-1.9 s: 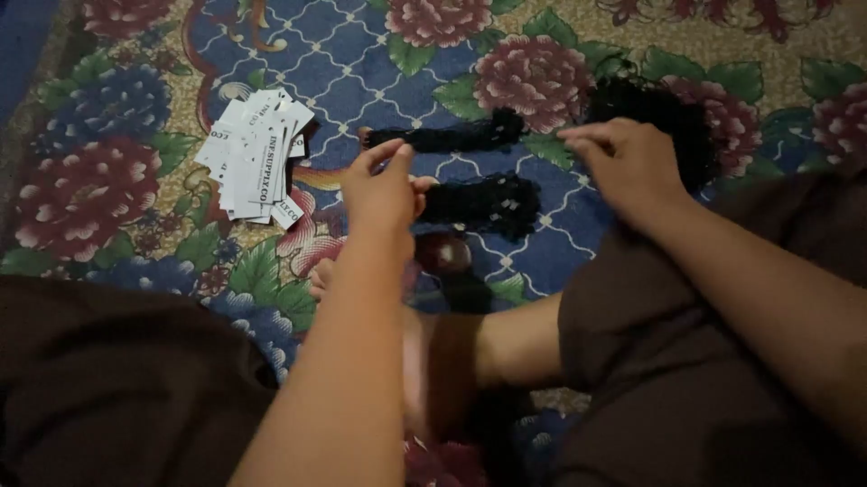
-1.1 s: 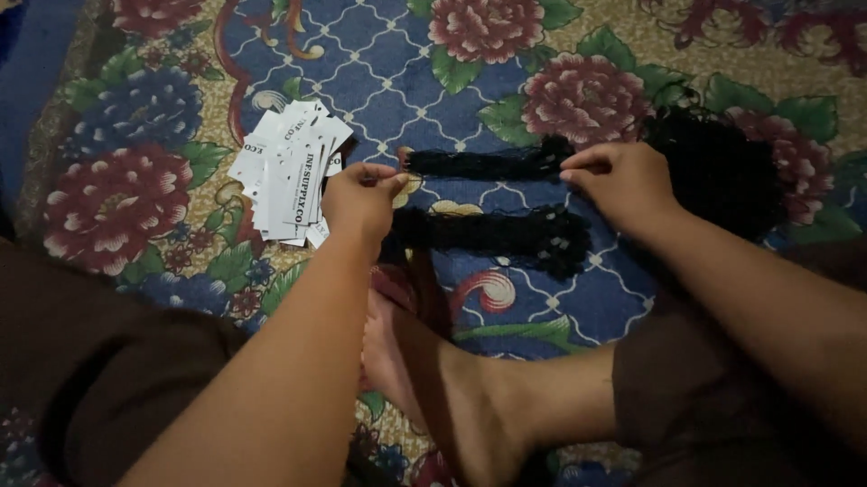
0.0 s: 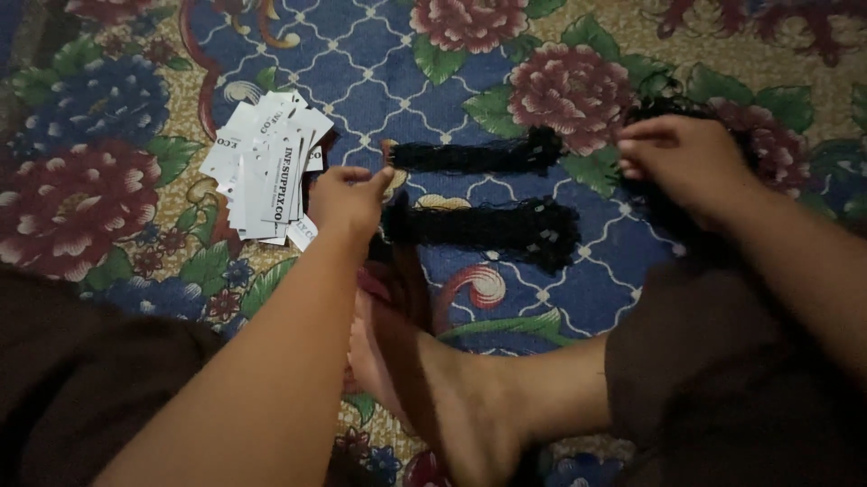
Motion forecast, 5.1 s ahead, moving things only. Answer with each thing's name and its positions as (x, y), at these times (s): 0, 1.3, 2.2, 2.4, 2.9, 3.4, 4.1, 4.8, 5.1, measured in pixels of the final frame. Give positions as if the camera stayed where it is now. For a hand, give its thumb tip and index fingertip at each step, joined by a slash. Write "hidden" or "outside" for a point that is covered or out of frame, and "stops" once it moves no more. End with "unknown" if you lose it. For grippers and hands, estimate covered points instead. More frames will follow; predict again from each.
thin black tag string: hidden (630, 169) (618, 191) (628, 171) (633, 209) (628, 213) (650, 210) (620, 201) (640, 196)
left hand: (389, 176)/(367, 184) (530, 192)/(512, 187) (595, 181)/(596, 191) (601, 165)/(606, 169) (588, 198)/(596, 200) (596, 231)/(583, 226) (624, 211)/(607, 231) (595, 199)/(580, 214) (650, 198)/(629, 202)
right hand: (628, 149)/(622, 139) (644, 185)/(646, 173) (636, 190)/(634, 185) (651, 175)/(651, 168) (681, 178)/(673, 158) (676, 176)/(667, 165) (755, 147)/(746, 137) (709, 155)/(710, 126) (624, 208)/(615, 197)

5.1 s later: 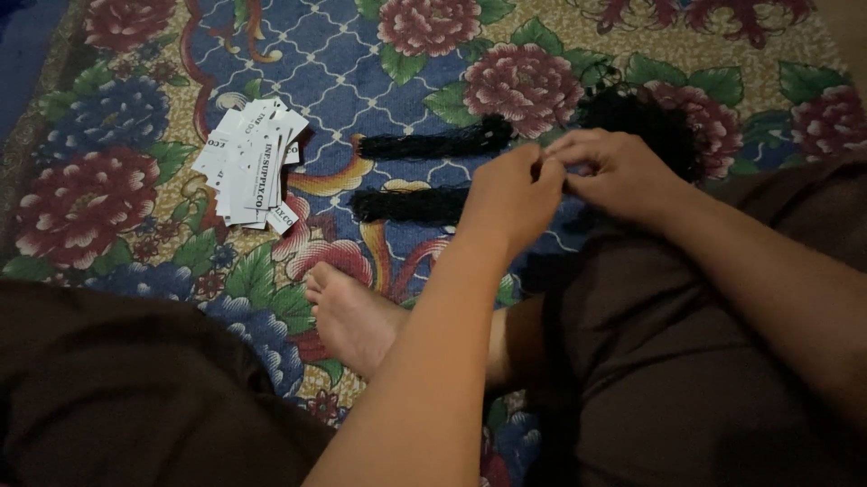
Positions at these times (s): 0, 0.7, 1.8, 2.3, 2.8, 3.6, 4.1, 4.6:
thin black tag string: (558, 165) (487, 161) (557, 170) (560, 154) (536, 165) (446, 155) (446, 152) hidden
left hand: (549, 159)/(547, 171) (418, 177)/(420, 189) (546, 194)/(520, 158) (552, 161)/(561, 154) (521, 165)/(526, 169) (366, 163)/(374, 166) (372, 161)/(363, 165) (373, 167)/(355, 172)
right hand: (554, 182)/(545, 171) (568, 153)/(564, 152) (568, 157)/(563, 150) (570, 145)/(568, 145) (550, 158)/(547, 159) (526, 142)/(528, 146) (519, 147)/(524, 146) (533, 162)/(542, 151)

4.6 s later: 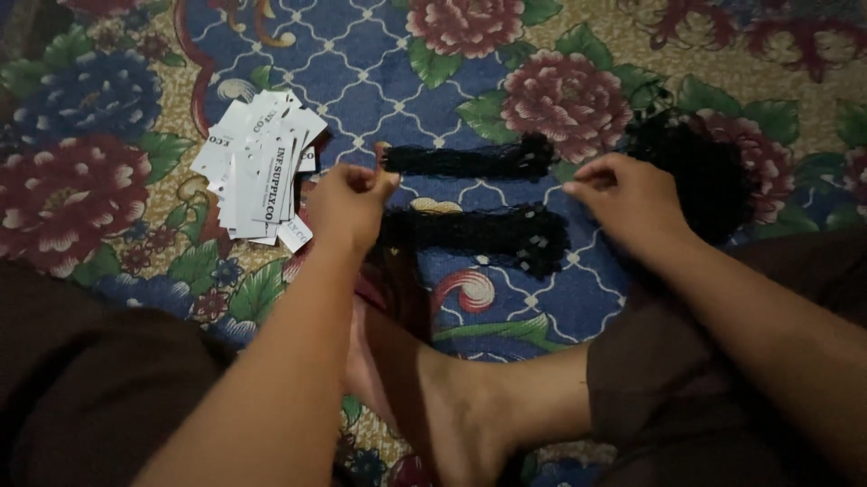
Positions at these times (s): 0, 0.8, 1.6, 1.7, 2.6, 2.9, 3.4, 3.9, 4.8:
thin black tag string: hidden (609, 181) (594, 187) (596, 198) (553, 194) (518, 209) (502, 212) (570, 210) (570, 214)
left hand: (394, 185)/(372, 188) (550, 202)/(528, 189) (591, 184)/(586, 184) (600, 203)/(590, 201) (522, 203)/(529, 212) (456, 221)/(456, 226) (421, 228)/(404, 227) (579, 225)/(573, 203) (564, 226)/(561, 225)
right hand: (572, 194)/(581, 181) (614, 185)/(614, 178) (614, 184)/(592, 188) (620, 163)/(593, 180) (593, 199)/(583, 188) (583, 213)/(578, 201) (599, 196)/(588, 183) (575, 212)/(572, 201) (580, 212)/(576, 204)

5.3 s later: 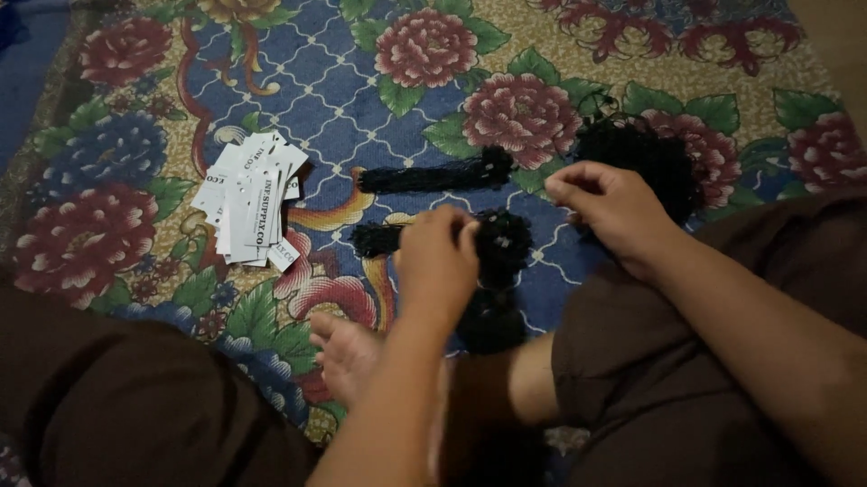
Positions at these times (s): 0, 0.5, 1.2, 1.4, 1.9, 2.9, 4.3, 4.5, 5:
thin black tag string: (512, 203) (476, 208) (450, 192) (450, 190) (449, 188) hidden hidden hidden hidden
thin black tag string: hidden hidden hidden hidden hidden hidden (590, 161) (595, 154) (555, 201)
left hand: (472, 228)/(469, 232) (392, 240)/(390, 246) (372, 205)/(378, 200) (375, 206)/(374, 202) (379, 204)/(371, 204) (395, 214)/(401, 191) (465, 254)/(459, 229) (502, 248)/(491, 223) (554, 193)/(554, 201)
right hand: (550, 189)/(549, 188) (559, 186)/(560, 183) (526, 185)/(524, 183) (525, 183)/(525, 184) (518, 181)/(525, 181) (528, 200)/(498, 191) (599, 164)/(600, 167) (611, 144)/(602, 147) (557, 214)/(551, 216)

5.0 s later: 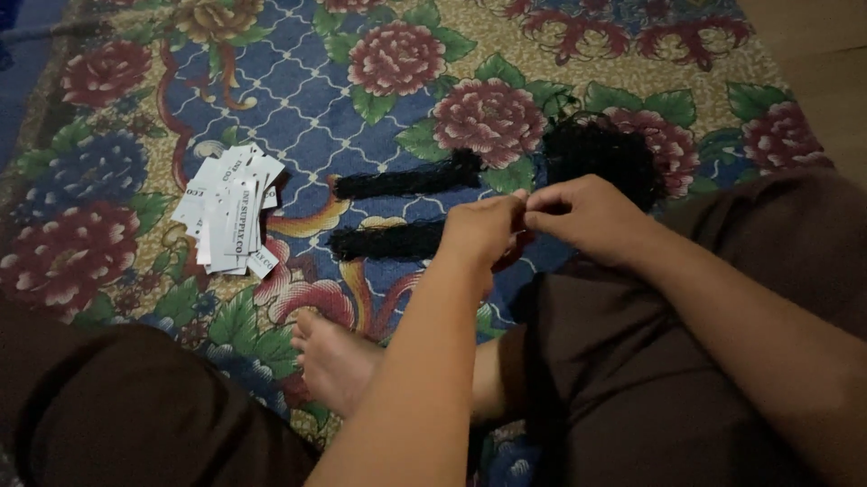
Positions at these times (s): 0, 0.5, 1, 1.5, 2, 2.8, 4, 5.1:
thin black tag string: (526, 206) (525, 207) (506, 199) (493, 197) (487, 200) (525, 190) (487, 206) (497, 201)
left hand: (523, 198)/(525, 206) (514, 205)/(516, 208) (432, 220)/(451, 218) (406, 223)/(423, 221) (381, 221)/(397, 220) (522, 190)/(529, 195) (482, 247)/(456, 197) (479, 218)/(478, 226)
right hand: (528, 218)/(523, 220) (525, 188)/(528, 218) (566, 162)/(556, 159) (591, 145)/(572, 147) (588, 150)/(582, 164) (500, 208)/(493, 183) (512, 213)/(500, 202) (524, 194)/(521, 188)

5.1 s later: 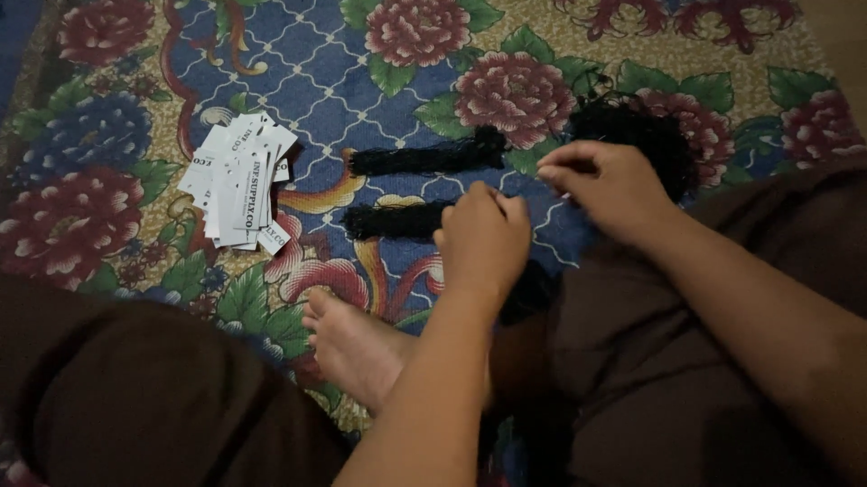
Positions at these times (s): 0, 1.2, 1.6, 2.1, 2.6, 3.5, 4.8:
thin black tag string: (520, 181) (441, 168) (437, 167) hidden hidden hidden hidden
thin black tag string: hidden hidden hidden hidden (544, 158) (554, 147) (475, 169)
left hand: (502, 199)/(498, 207) (359, 182)/(361, 184) (365, 176)/(355, 176) (357, 187)/(346, 188) (481, 191)/(467, 183) (454, 177)/(454, 177) (433, 154)/(417, 147)
right hand: (548, 175)/(545, 168) (522, 160)/(521, 155) (516, 162)/(519, 156) (556, 187)/(550, 167) (553, 163)/(548, 156) (565, 149)/(561, 145) (514, 212)/(512, 184)

